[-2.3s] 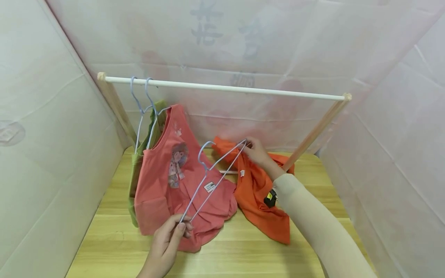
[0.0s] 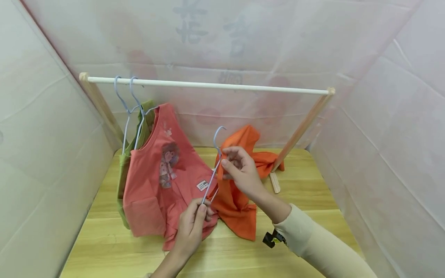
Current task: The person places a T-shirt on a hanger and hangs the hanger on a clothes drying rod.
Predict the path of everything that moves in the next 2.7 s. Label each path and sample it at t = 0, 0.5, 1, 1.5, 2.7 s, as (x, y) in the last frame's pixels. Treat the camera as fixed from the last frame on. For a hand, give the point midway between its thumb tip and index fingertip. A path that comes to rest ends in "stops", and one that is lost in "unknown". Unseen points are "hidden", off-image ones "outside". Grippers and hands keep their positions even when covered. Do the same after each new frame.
light blue wire hanger: (220, 162) (224, 166) (229, 165) (232, 169) (262, 148)
orange T-shirt: (238, 189) (242, 181) (240, 189) (241, 195) (229, 193)
left hand: (209, 209) (209, 214) (212, 214) (219, 210) (200, 210)
right hand: (225, 156) (254, 128) (238, 152) (234, 158) (265, 136)

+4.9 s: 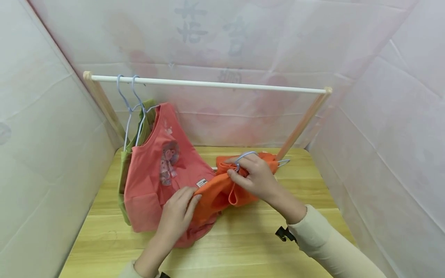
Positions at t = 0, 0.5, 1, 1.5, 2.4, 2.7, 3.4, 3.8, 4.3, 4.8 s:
light blue wire hanger: (237, 168) (222, 172) (212, 178) (210, 180) (208, 184) (208, 184) (209, 184) (220, 183) (240, 172) (255, 164)
left hand: (203, 198) (213, 185) (218, 182) (217, 184) (217, 192) (216, 190) (218, 190) (223, 192) (208, 190) (188, 190)
right hand: (240, 176) (218, 178) (217, 181) (226, 180) (245, 178) (252, 176) (254, 172) (227, 188) (248, 174) (266, 165)

